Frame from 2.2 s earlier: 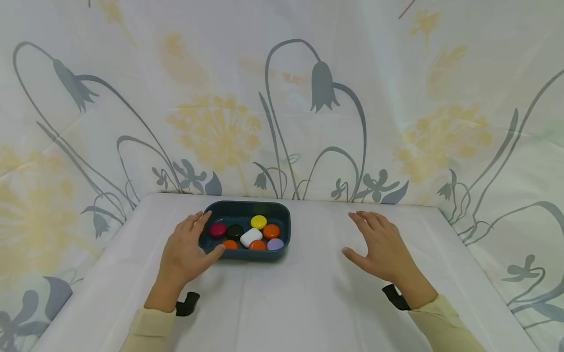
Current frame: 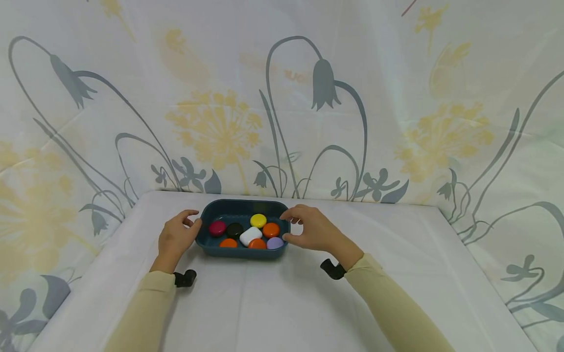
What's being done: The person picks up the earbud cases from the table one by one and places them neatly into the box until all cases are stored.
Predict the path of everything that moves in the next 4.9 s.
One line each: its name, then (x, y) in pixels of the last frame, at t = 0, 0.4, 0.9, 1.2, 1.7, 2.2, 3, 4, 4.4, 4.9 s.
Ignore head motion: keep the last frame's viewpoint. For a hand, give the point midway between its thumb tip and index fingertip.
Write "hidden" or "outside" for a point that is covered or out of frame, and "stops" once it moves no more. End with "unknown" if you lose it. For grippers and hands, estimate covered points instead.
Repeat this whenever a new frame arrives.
right hand: (285, 228) (272, 232) (261, 238) (259, 239) (257, 242) (256, 244) (257, 244) (256, 243) (256, 239) (259, 235)

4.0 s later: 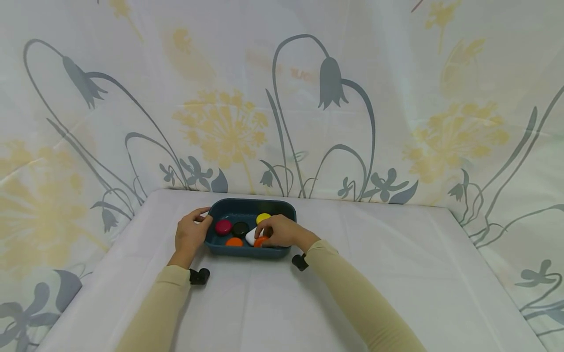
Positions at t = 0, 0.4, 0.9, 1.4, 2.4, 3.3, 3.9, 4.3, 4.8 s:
round orange earbud case: (262, 242) (262, 240) (264, 238) (268, 232) (285, 221) (308, 213) (321, 216) (326, 222) (330, 225)
right hand: (262, 242) (262, 239) (264, 234) (268, 228) (285, 217) (309, 209) (322, 212) (327, 217) (331, 219)

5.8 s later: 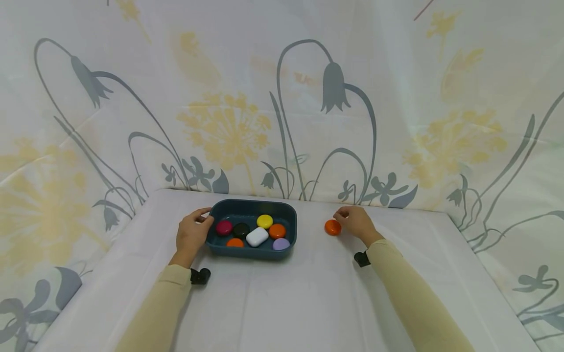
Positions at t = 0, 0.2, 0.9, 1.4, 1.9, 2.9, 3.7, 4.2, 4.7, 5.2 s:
right hand: (337, 217) (337, 217) (324, 214) (316, 216) (308, 216) (289, 223) (279, 232) (277, 237) stops

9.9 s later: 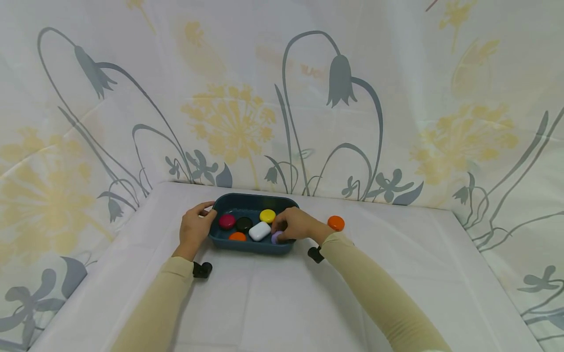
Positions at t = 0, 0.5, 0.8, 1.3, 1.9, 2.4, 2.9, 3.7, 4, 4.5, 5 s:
round lavender earbud case: (279, 237) (278, 234) (278, 231) (280, 227) (280, 227) (281, 225) (289, 218) (312, 214) (321, 212) (333, 212) (343, 216)
right hand: (277, 236) (277, 232) (278, 228) (280, 223) (279, 223) (281, 220) (289, 214) (313, 209) (321, 207) (333, 207) (344, 210)

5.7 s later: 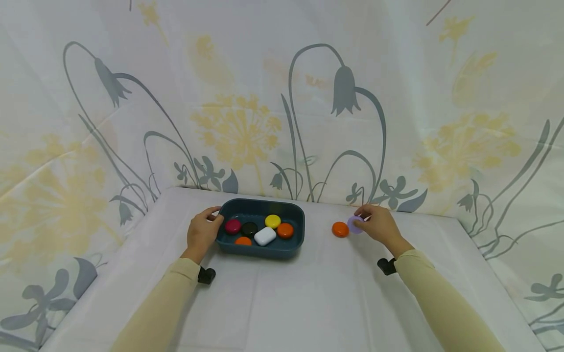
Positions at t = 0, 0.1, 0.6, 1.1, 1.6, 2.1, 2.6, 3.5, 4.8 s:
right hand: (357, 218) (358, 219) (358, 222) (358, 223) (359, 222) (359, 222) (359, 223) (356, 218) (338, 213)

